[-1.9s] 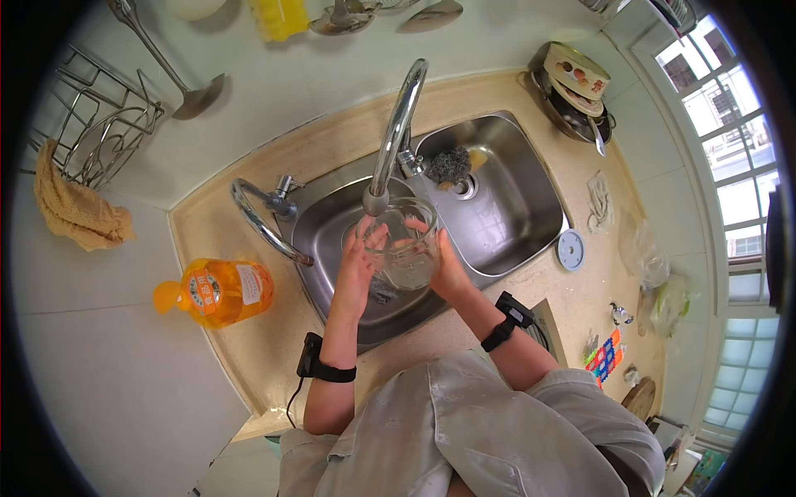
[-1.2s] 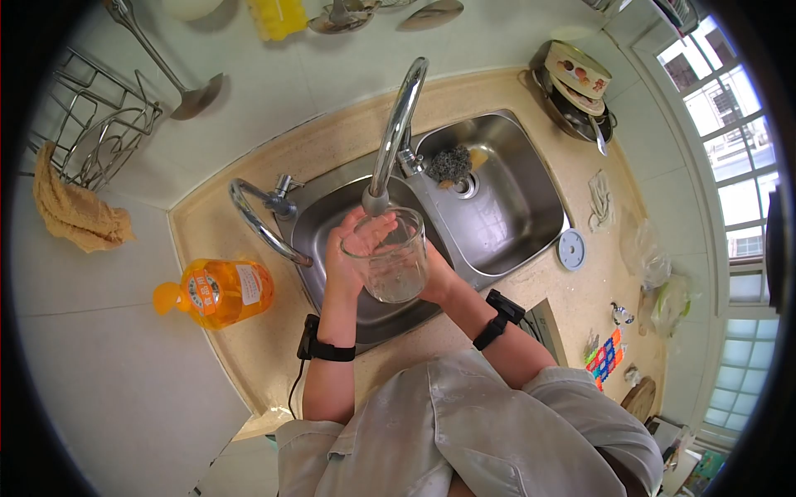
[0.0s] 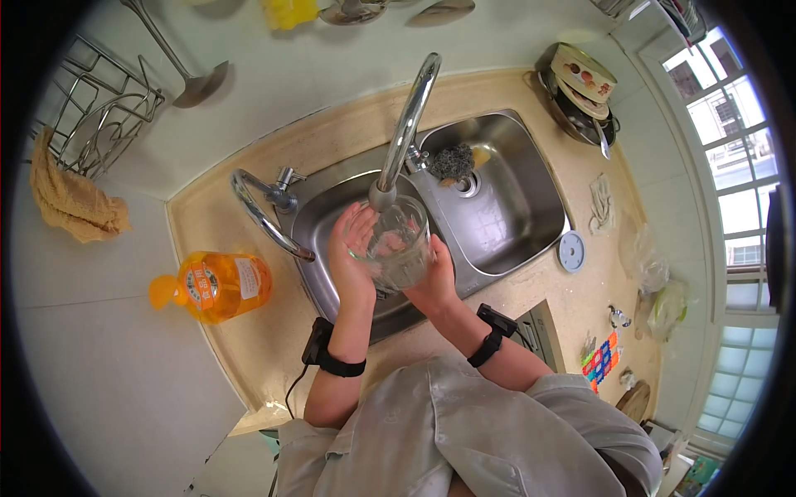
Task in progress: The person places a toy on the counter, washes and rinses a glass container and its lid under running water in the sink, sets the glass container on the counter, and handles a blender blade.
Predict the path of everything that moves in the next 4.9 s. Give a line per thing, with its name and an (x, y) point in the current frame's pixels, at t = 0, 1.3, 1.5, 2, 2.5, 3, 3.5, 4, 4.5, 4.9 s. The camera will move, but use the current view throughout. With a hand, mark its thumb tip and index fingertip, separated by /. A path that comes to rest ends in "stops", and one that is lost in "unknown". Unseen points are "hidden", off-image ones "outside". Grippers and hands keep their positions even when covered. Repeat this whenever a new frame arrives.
clear glass container: (392, 244) (394, 253) (390, 249) (396, 249) (397, 228) (395, 247) (392, 249) (385, 236) (391, 241) (381, 237)
left hand: (351, 230)/(358, 206) (358, 225)/(381, 210) (344, 223)/(360, 209) (364, 236)/(388, 230) (356, 222)/(359, 197) (360, 214)/(384, 200) (354, 224)/(369, 194) (349, 234)/(351, 200) (361, 249)/(355, 205) (349, 240)/(347, 205)
right hand: (434, 234)/(401, 227) (425, 236)/(391, 238) (427, 232)/(392, 235) (425, 239)/(414, 245) (431, 214)/(400, 217) (421, 225)/(387, 239) (421, 220)/(382, 242) (418, 218)/(380, 225) (414, 221)/(376, 227) (404, 223)/(371, 229)

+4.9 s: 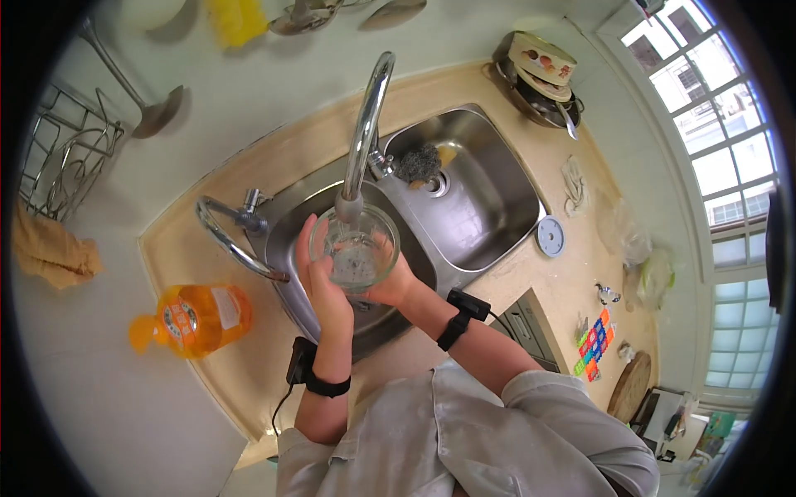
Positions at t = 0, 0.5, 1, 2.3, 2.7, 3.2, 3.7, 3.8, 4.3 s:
clear glass container: (354, 248) (372, 260) (362, 255) (329, 240) (336, 228) (374, 232) (368, 236) (366, 236) (355, 241)
left hand: (321, 255)/(316, 219) (340, 265)/(334, 231) (319, 231)/(336, 212) (297, 259)/(312, 235) (320, 234)/(335, 215) (334, 242)/(355, 221) (345, 253)/(330, 214) (345, 259)/(327, 213) (344, 272)/(317, 234)
right hand: (377, 230)/(344, 241) (403, 243)/(372, 251) (378, 230)/(350, 243) (352, 212)/(338, 209) (352, 209)/(342, 191) (395, 214)/(384, 200) (394, 213)/(366, 221) (387, 213)/(360, 216) (364, 191)/(340, 200)

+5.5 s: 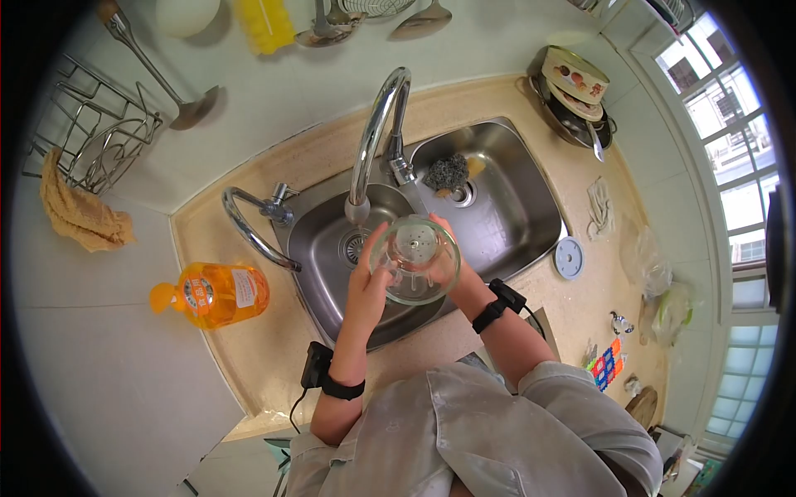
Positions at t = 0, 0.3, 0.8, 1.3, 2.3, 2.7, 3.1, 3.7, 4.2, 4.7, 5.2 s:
clear glass container: (414, 258) (399, 258) (362, 253) (337, 242) (359, 248) (365, 248) (356, 244) (363, 245) (366, 267) (357, 290) (363, 288)
left hand: (383, 267)/(382, 227) (369, 268)/(369, 233) (347, 262)/(351, 243) (347, 249)/(363, 235) (322, 254)/(335, 260) (322, 251)/(331, 256) (312, 252)/(324, 256) (317, 249)/(332, 236) (318, 260)/(343, 245) (311, 284)/(323, 282) (318, 288)/(330, 301)
right hand: (430, 215)/(401, 222) (418, 214)/(393, 223) (390, 225)/(383, 221) (363, 219)/(362, 213) (381, 226)/(379, 214) (383, 234)/(380, 233) (384, 250)/(387, 233) (387, 258)/(382, 217) (399, 255)/(395, 228) (397, 242)/(410, 223) (394, 201)/(392, 183)

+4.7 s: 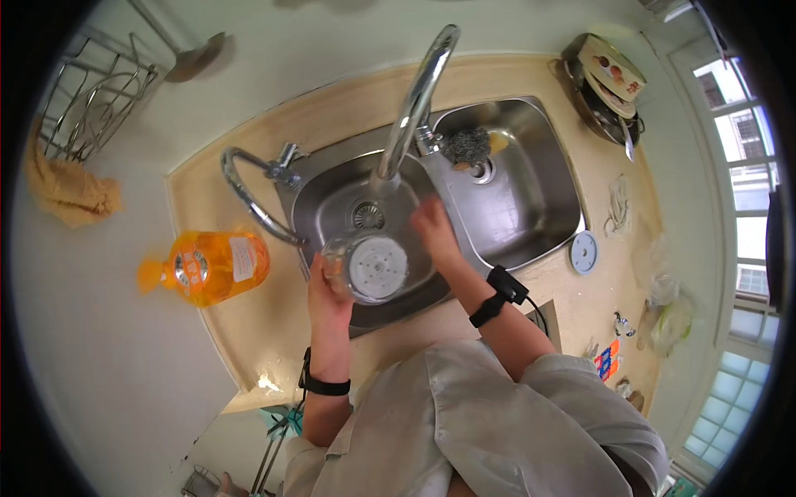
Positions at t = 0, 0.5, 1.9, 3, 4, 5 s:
clear glass container: (367, 267) (373, 265) (401, 279) (400, 252) (394, 252) (410, 268)
left hand: (316, 257)/(330, 256) (324, 261)/(336, 277) (346, 252)/(353, 263) (357, 230)/(361, 248) (346, 235)/(352, 252) (383, 256)/(393, 244)
right hand: (413, 217)/(428, 197) (420, 174)/(418, 154) (434, 305)/(431, 271) (528, 357)/(528, 351) (486, 405)/(488, 402) (448, 238)/(443, 252)

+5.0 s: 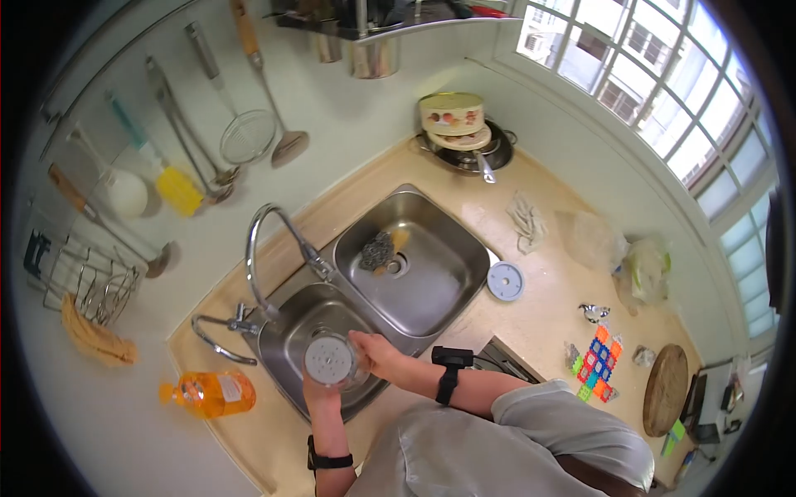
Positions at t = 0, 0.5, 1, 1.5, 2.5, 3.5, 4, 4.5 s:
clear glass container: (333, 360) (328, 376) (333, 367) (331, 365) (343, 355) (303, 398) (312, 383) (312, 379)
multicolored tile toy: (598, 363) (598, 363) (594, 364) (589, 370) (601, 381) hidden hidden hidden
all-steel ladle: (195, 147) (195, 147) (195, 147) (195, 147) (195, 147) (207, 138) (200, 128) (188, 144)
left hand: (311, 358)/(317, 348) (307, 374)/(311, 363) (308, 361)/(314, 351) (304, 363)/(311, 351) (314, 355)/(322, 344) (281, 401)/(286, 389) (287, 382)/(295, 371) (286, 380)/(294, 369)
right hand: (351, 330)/(351, 341) (488, 325)/(484, 313) (589, 367)/(592, 344) (592, 367)/(595, 348) (581, 371)/(582, 372) (195, 175)/(206, 154) (211, 162)/(215, 155) (387, 260)/(378, 248)

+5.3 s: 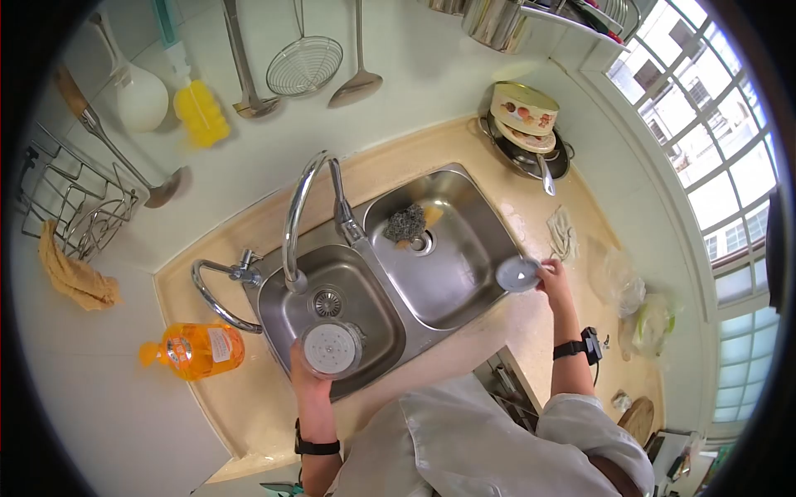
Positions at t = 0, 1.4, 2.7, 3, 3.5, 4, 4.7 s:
clear glass container: (332, 349) (380, 326) (560, 242) (585, 209) (582, 162) (586, 160) (575, 135)
round blue-grey lid: (519, 273) (555, 256) (554, 163) stops
left hand: (297, 339)/(306, 333) (337, 312)/(347, 319) (526, 233)/(533, 241) (555, 200)/(561, 205) (540, 200)/(544, 202) (535, 202)/(539, 203) (522, 208)/(525, 209)
right hand: (535, 272)/(540, 262) (574, 252)/(575, 253) (569, 253)/(581, 227) (603, 212)/(594, 203) (593, 164)/(593, 173) (595, 158)/(599, 169) (583, 130)/(590, 141)

